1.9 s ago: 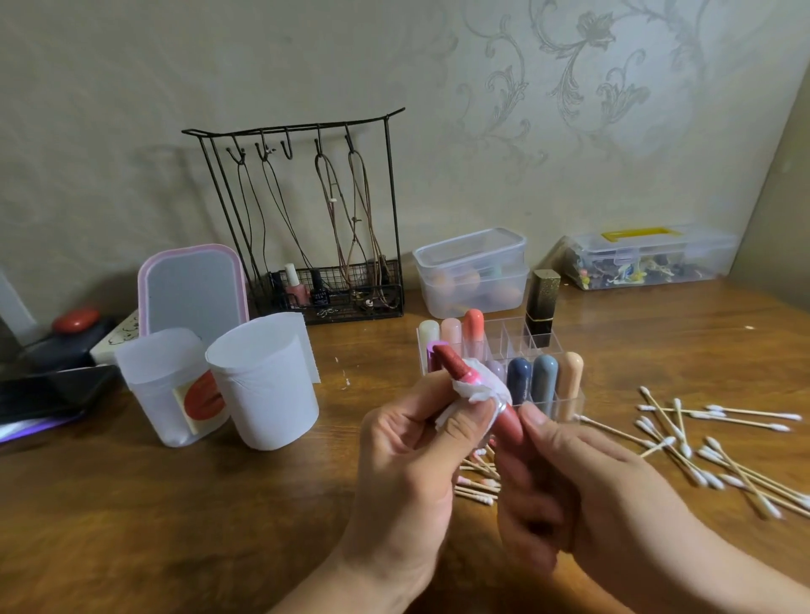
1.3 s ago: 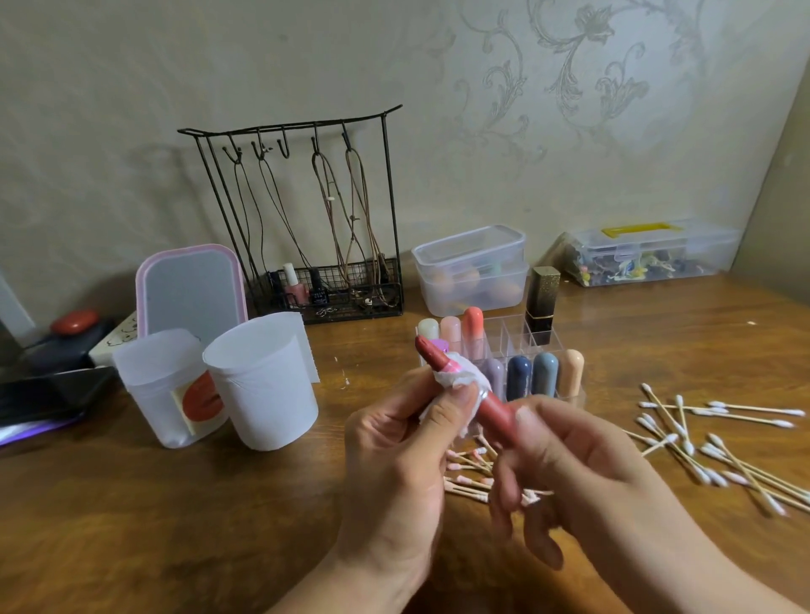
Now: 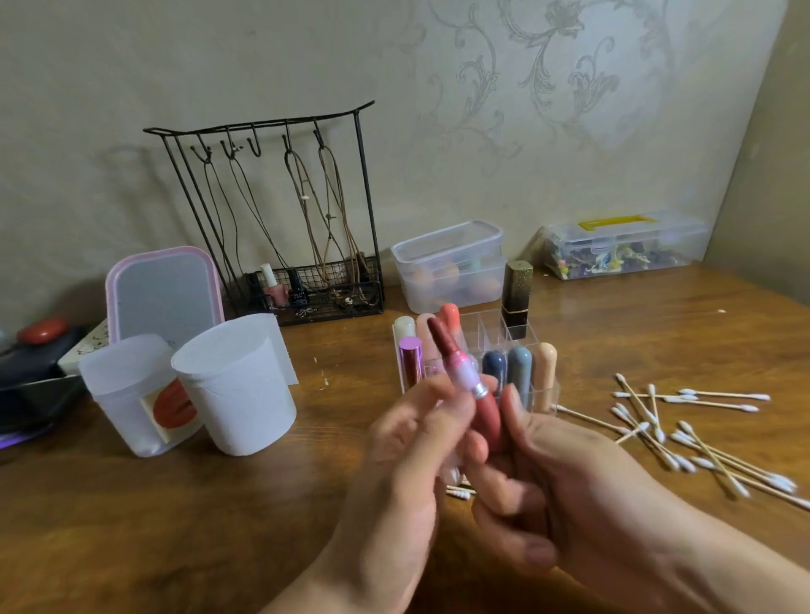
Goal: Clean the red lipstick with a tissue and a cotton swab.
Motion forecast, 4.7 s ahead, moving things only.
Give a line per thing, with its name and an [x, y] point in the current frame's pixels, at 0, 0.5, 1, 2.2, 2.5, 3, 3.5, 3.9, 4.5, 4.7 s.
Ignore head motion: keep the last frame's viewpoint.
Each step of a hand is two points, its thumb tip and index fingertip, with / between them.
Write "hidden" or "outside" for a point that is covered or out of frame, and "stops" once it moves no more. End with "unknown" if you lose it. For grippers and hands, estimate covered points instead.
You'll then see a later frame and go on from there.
red lipstick: [467, 380] [449, 387] [460, 403] [470, 410] [480, 413] [481, 407] [479, 407] [482, 417] stops
crumpled white tissue: [483, 384] [424, 444] [422, 439] [430, 446] [441, 450] [438, 445] [433, 443] [442, 461] [443, 463] [461, 499]
wooden cotton swab: [656, 410] [656, 410] [658, 412] [510, 414] [513, 400] [502, 395] [497, 400] [496, 398] [498, 394] [500, 391]
left hand: [476, 397]/[503, 400] [471, 407]/[481, 412] [488, 416]/[486, 413] [505, 429]/[525, 432] [511, 431]/[534, 435] [503, 416]/[524, 433] [499, 418]/[519, 428] [485, 420]/[530, 431] [485, 418]/[533, 424] [492, 422]/[533, 426]
right hand: [499, 380]/[475, 452] [645, 328]/[645, 330] [656, 383]/[649, 384] [508, 411]/[497, 408] [521, 411]/[508, 420] [500, 408]/[492, 403] [500, 416]/[486, 398] [500, 420]/[487, 410] [500, 418]/[486, 410] [494, 410]/[490, 405]

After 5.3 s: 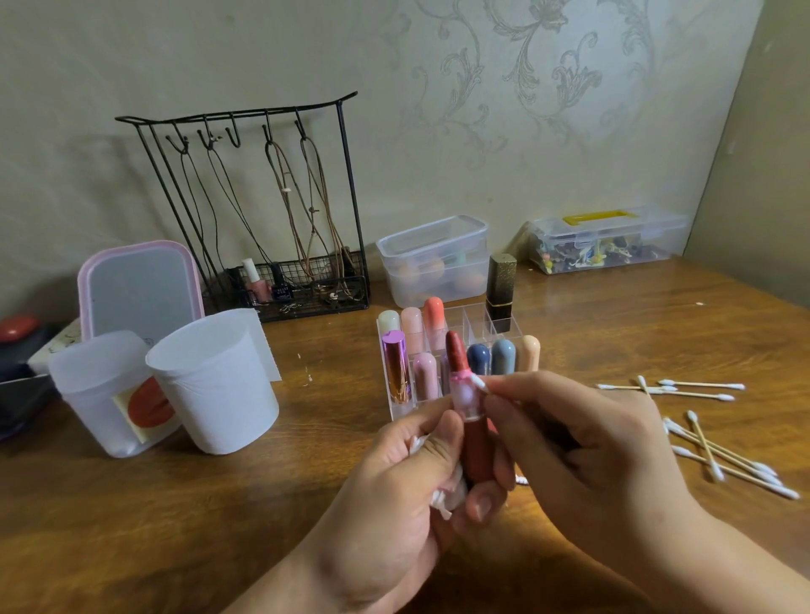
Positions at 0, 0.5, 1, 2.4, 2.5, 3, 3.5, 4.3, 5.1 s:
red lipstick: [470, 408] [463, 403] [455, 410] [453, 428] [454, 426] [450, 416] [450, 411] [461, 413] [457, 406]
crumpled white tissue: [444, 491] [416, 438] [405, 438] [411, 448] [410, 447] [400, 438] [402, 439] [410, 444] [414, 440]
wooden cotton swab: [482, 386] [479, 390] [474, 392] [477, 419] [476, 411] [478, 410] [476, 411] [483, 403] [487, 402]
left hand: [471, 409]/[518, 422] [497, 428]/[493, 427] [504, 437]/[467, 429] [485, 431]/[428, 449] [487, 432]/[427, 447] [493, 437]/[435, 442] [505, 433]/[448, 444] [512, 429]/[468, 464] [492, 411]/[478, 458]
right hand: [490, 402]/[472, 394] [482, 411]/[464, 400] [492, 412]/[473, 390] [484, 428]/[506, 459] [482, 430]/[505, 459] [485, 433]/[503, 447] [489, 429]/[495, 435] [496, 422]/[501, 433] [501, 421]/[506, 430]

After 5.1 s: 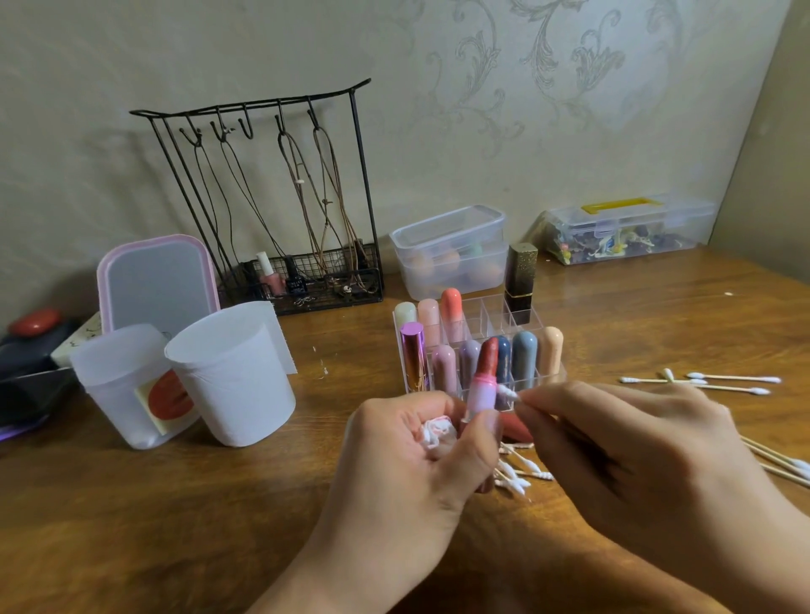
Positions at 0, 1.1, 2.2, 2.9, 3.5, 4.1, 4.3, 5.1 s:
red lipstick: [482, 399] [490, 388] [497, 402] [387, 338] [447, 370] [408, 371] [408, 368] [403, 363]
crumpled white tissue: [438, 434] [449, 432] [458, 459] [391, 413] [458, 473] [427, 451] [409, 425] [390, 405]
red lipstick cap: [514, 428] hidden hidden [512, 425] [488, 381] [464, 381] [469, 382] [463, 396]
wooden cotton swab: [511, 395] [504, 388] [512, 384] [549, 374] [551, 394] [555, 354] [591, 316] [503, 393]
left hand: [520, 404]/[504, 452] [517, 426]/[509, 400] [494, 397]/[516, 403] [406, 350]/[438, 334] [495, 379]/[532, 383] [458, 385]/[488, 372] [453, 378]/[473, 363] [445, 379]/[454, 373]
right hand: [526, 414]/[531, 424] [515, 411]/[505, 407] [517, 403]/[515, 416] [503, 410]/[535, 403] [498, 417]/[468, 381] [557, 369]/[536, 407] [593, 353]/[533, 353] [518, 411]/[511, 422]

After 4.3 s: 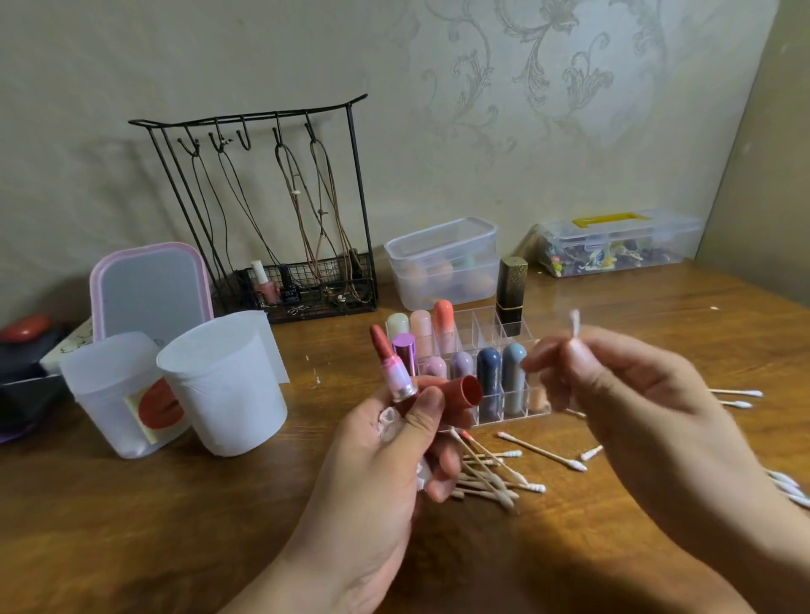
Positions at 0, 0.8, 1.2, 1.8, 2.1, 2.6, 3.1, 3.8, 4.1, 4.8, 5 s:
red lipstick: [399, 380] [394, 375] [406, 383] [400, 380] [404, 380] [389, 378] [376, 368] [361, 360] [368, 363] [384, 373] [398, 376]
crumpled white tissue: [399, 437] [380, 417] [391, 425] [391, 423] [391, 422] [375, 415] [360, 405] [348, 398] [354, 401] [372, 411] [382, 417]
red lipstick cap: [458, 394] [453, 408] [463, 416] [458, 415] [462, 416] [443, 413] [427, 403] [417, 391] [424, 394] [441, 404] [452, 412]
wooden cotton swab: [575, 332] [492, 405] [491, 422] [484, 426] [486, 425] [472, 435] [473, 435] hidden hidden hidden hidden
wooden cotton swab: [542, 451] [542, 451] [542, 451] [542, 451] [542, 451] [542, 451] [542, 451] [542, 451] [542, 451] [494, 415] [487, 425]
left hand: [443, 390]/[463, 375] [435, 391]/[444, 385] [451, 393]/[455, 394] [451, 389]/[446, 398] [449, 389]/[451, 394] [432, 383]/[449, 377] [409, 378]/[418, 369] [395, 372]/[406, 366] [403, 377]/[413, 371] [422, 384]/[437, 383] [435, 388]/[437, 388]
right hand: [575, 368]/[520, 367] [506, 423]/[499, 433] [483, 436]/[490, 466] [490, 446]/[487, 464] [484, 443]/[501, 478] [485, 449]/[500, 490] [493, 442]/[502, 484] [613, 402]/[610, 404] [548, 450]/[551, 438] [517, 424]/[512, 421] [491, 439]/[500, 455]

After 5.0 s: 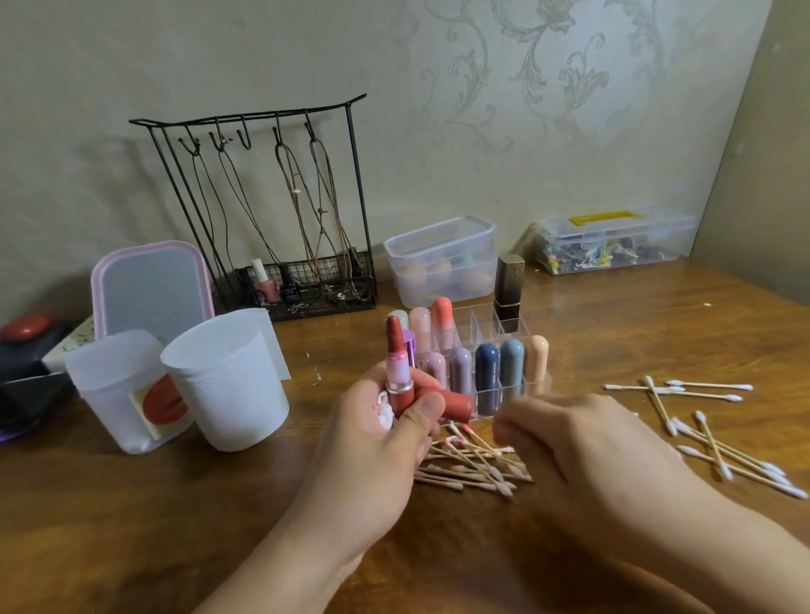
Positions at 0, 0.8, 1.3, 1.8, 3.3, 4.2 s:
red lipstick: [399, 371] [400, 369] [391, 369] [401, 370] [384, 364] [383, 363]
wooden cotton swab: [486, 417] [484, 407] [475, 412] [485, 411] [485, 400] [538, 363]
left hand: [434, 382]/[437, 382] [439, 388]/[445, 382] [431, 379]/[435, 376] [432, 379]/[435, 375] [422, 378]/[425, 370] [420, 377]/[420, 367]
right hand: [490, 431]/[498, 447] [479, 419]/[476, 439] [480, 421]/[454, 426] [480, 429]/[475, 449] [497, 421]/[489, 446] [549, 357]/[526, 359]

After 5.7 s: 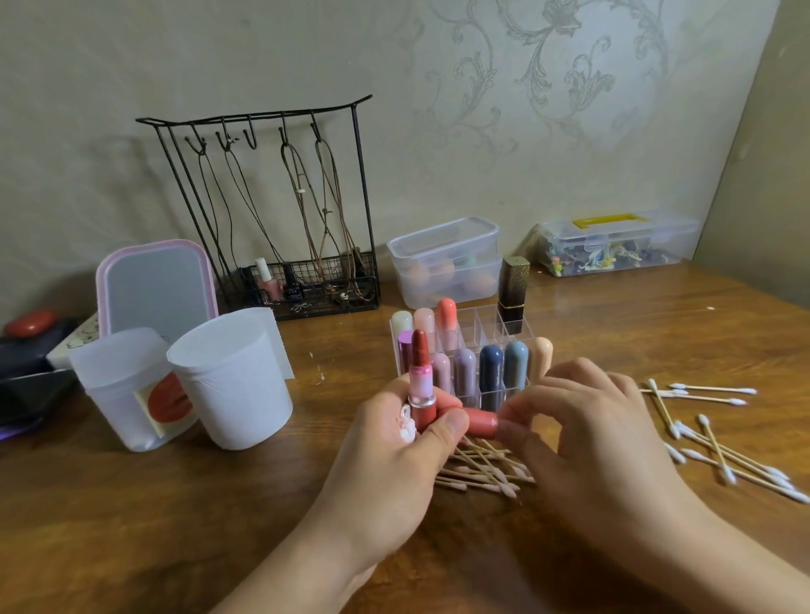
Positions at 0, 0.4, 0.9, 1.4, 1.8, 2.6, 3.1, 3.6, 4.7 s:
red lipstick: [421, 385] [414, 381] [424, 389] [410, 383] [375, 359] [438, 395] [408, 382] [389, 376] [378, 382]
crumpled white tissue: [406, 424] [399, 418] [406, 425] [389, 415] [361, 395] [429, 481] [454, 439] [482, 392] [474, 416]
red lipstick cap: [477, 423] [467, 419] [472, 428] [453, 421] [425, 393] [511, 400] [526, 410] [587, 362] [566, 400]
left hand: [459, 397]/[462, 399] [455, 395]/[458, 397] [459, 406]/[462, 404] [439, 394]/[441, 392] [403, 372]/[412, 372] [487, 410]/[510, 406] [437, 380]/[465, 357] [448, 368]/[468, 364] [496, 408]/[461, 392]
right hand: [485, 440]/[496, 432] [478, 450]/[473, 426] [489, 443]/[521, 389] [500, 435]/[529, 392] [517, 431]/[539, 400] [494, 418]/[474, 400] [438, 477]/[481, 422] [502, 415]/[525, 376] [484, 429]/[519, 399]

